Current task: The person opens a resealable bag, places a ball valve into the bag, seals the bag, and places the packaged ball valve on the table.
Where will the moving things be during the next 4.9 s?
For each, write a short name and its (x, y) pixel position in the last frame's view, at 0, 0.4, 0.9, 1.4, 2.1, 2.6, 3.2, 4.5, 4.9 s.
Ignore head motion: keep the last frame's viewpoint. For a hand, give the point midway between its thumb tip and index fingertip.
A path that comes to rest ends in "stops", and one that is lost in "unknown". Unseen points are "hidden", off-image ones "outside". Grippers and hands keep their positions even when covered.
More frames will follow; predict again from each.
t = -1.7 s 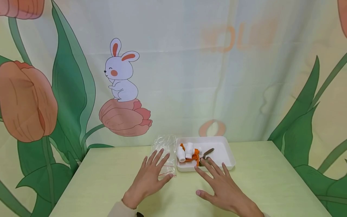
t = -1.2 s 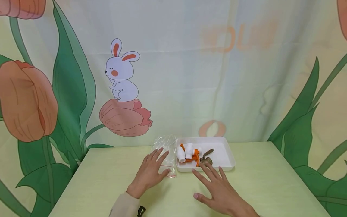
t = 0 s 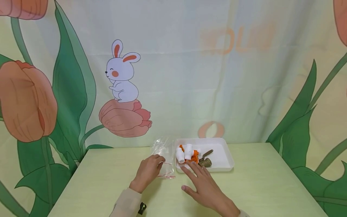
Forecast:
clear resealable bag with red zip line: (163, 151) (164, 148) (164, 146) (165, 147) (167, 149) (167, 149) (167, 152) (170, 156) (170, 158)
left hand: (161, 157) (162, 153) (159, 149) (161, 148) (167, 150) (170, 153) (165, 154) (163, 156) (160, 156)
right hand: (177, 169) (175, 161) (171, 155) (169, 153) (174, 152) (177, 152) (183, 152) (187, 157) (185, 158)

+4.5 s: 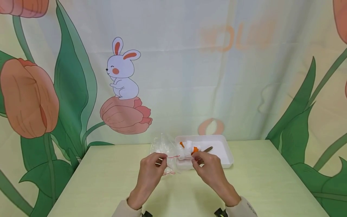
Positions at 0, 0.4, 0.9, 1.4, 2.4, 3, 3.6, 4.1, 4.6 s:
clear resealable bag with red zip line: (170, 153) (170, 154) (168, 157) (167, 158) (166, 159) stops
brass ball valve with lever handle: (208, 150) (208, 150) (208, 150) (208, 150) (208, 150) (208, 150) (208, 150) (197, 154) (197, 155)
left hand: (163, 153) (160, 152) (156, 154) (155, 155) stops
right hand: (187, 153) (184, 154) (188, 150) (194, 143) (197, 139) (200, 141) (199, 146) (203, 148) (205, 147)

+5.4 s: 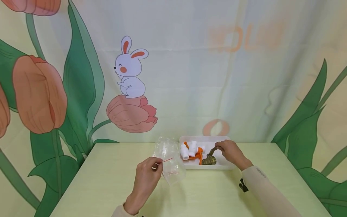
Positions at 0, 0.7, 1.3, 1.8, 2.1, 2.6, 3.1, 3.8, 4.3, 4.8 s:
clear resealable bag with red zip line: (171, 161) (171, 161) (173, 159) (173, 158) (173, 157) (173, 157) (174, 157) (176, 159) (177, 160) (178, 163)
brass ball valve with lever handle: (209, 159) (210, 150) (208, 144) (205, 144) (203, 148) (196, 158) (190, 166) (187, 166) (185, 168) (184, 167)
left hand: (160, 157) (160, 156) (161, 155) (162, 155) (163, 154) (164, 152) (166, 153) (169, 153) stops
right hand: (208, 144) (209, 136) (210, 130) (210, 129) (209, 131) (203, 139) (195, 146) (189, 148) (185, 150) (181, 152)

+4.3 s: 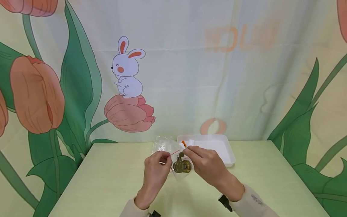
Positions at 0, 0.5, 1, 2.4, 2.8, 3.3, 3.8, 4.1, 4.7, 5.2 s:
clear resealable bag with red zip line: (174, 159) (175, 161) (176, 165) (179, 172) (178, 172) (175, 171) (174, 168) stops
brass ball valve with lever handle: (182, 165) (181, 164) (181, 167) (178, 183) (178, 180) (173, 180) (171, 177) stops
left hand: (167, 152) (168, 151) (170, 152) (171, 151) (170, 150) (167, 148) (164, 146) stops
right hand: (182, 148) (178, 150) (177, 153) (180, 157) (176, 158) (177, 158) stops

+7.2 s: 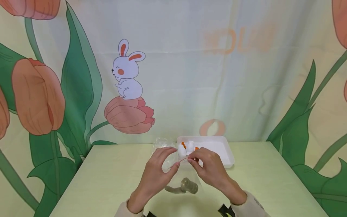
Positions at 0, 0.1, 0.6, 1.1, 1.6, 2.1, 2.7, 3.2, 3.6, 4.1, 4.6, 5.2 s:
left hand: (174, 151) (176, 152) (180, 156) (180, 158) (180, 158) (180, 158) (179, 157) (179, 157) (176, 157) (174, 159) (172, 159) (170, 160)

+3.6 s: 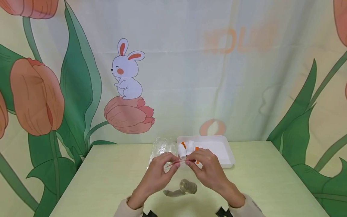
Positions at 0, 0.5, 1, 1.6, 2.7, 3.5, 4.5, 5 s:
brass ball valve with lever handle: (186, 187) (188, 187) (189, 187) (190, 187) (190, 186) (191, 186) (193, 185) (185, 184)
left hand: (176, 158) (174, 159) (172, 159) (170, 160) (167, 160) (163, 162) (157, 161) (155, 157)
right hand: (181, 156) (182, 156) (182, 155) (184, 155) (186, 155) stops

